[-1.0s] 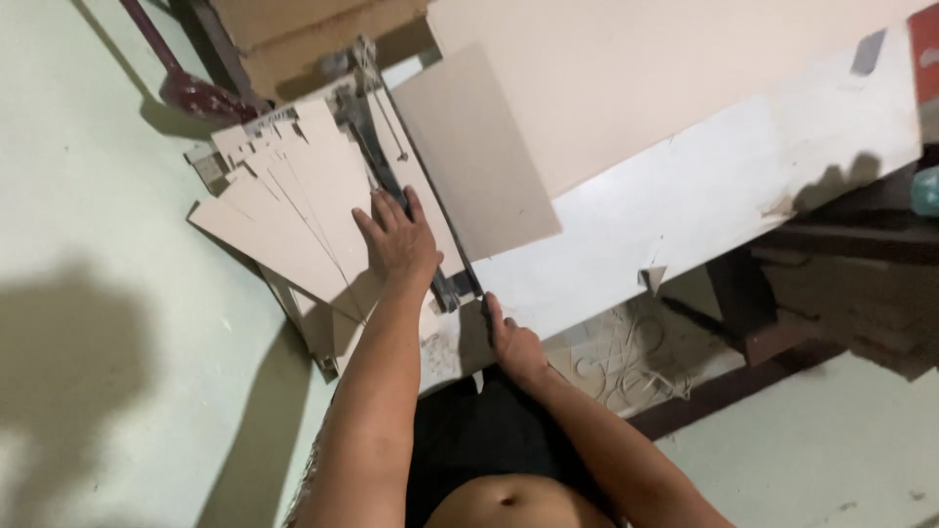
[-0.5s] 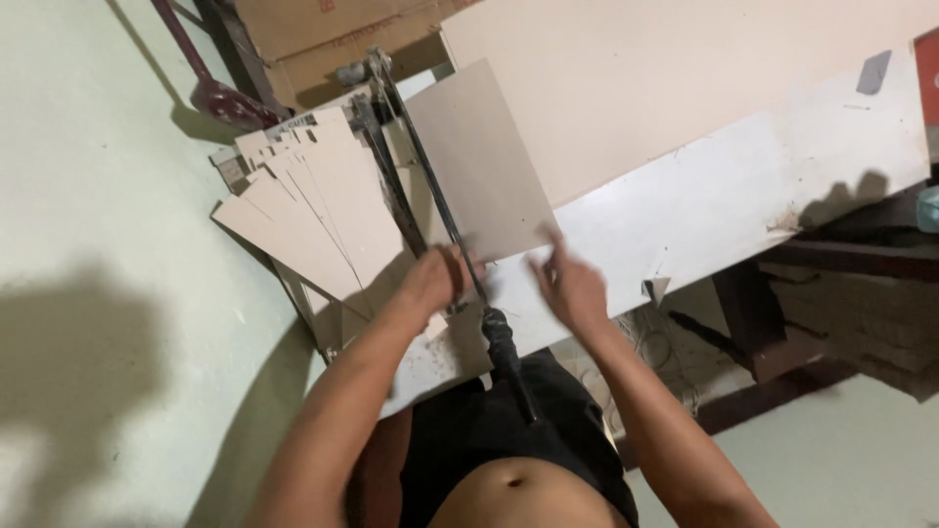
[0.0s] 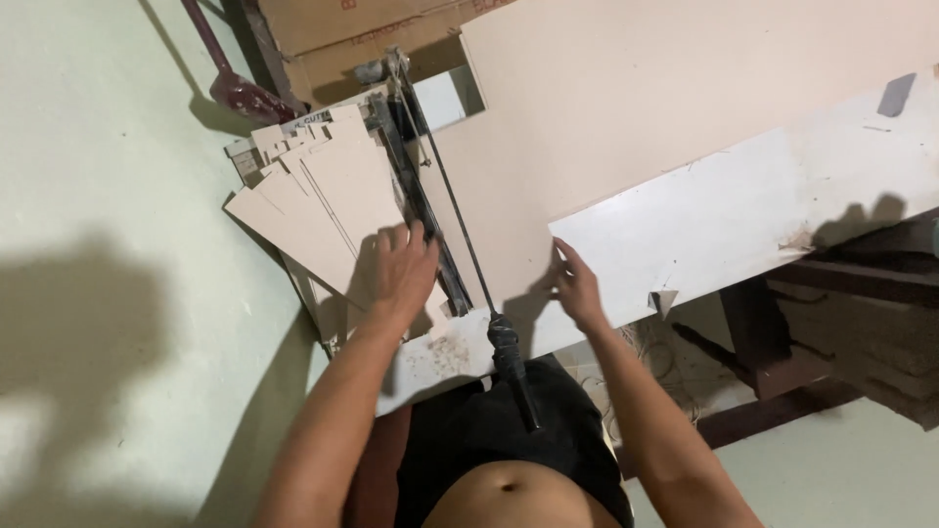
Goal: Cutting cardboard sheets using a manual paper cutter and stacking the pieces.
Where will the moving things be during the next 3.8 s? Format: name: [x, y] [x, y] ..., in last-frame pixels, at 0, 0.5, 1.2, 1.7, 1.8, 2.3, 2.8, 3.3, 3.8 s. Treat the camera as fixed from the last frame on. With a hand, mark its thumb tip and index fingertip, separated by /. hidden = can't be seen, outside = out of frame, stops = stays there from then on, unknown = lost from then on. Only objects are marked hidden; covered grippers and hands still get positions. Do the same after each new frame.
small beige cardboard sheet: [487, 208] [486, 194] [481, 184] [478, 179] [485, 179] [480, 183] [465, 191] stops
beige cardboard strip: [367, 213] [356, 196] [356, 196] [356, 196] [356, 196] hidden hidden hidden hidden
beige cardboard strip: hidden hidden hidden [433, 191] [440, 192] [383, 215] [345, 208] stops
left hand: [440, 268]/[434, 244] [453, 240]/[432, 196] [454, 269]/[429, 197] [456, 268]/[429, 199] [454, 268]/[430, 203] [429, 314]/[430, 321] [458, 262]/[429, 219] [455, 265]/[430, 203] [452, 288]/[475, 263]
right hand: [556, 264]/[558, 236] [550, 257]/[547, 225] [536, 260]/[543, 231] [496, 359]/[505, 309] [487, 375]/[512, 316] [540, 251]/[544, 211] [522, 256]/[516, 222] [488, 366]/[502, 312] [502, 324]/[504, 307]

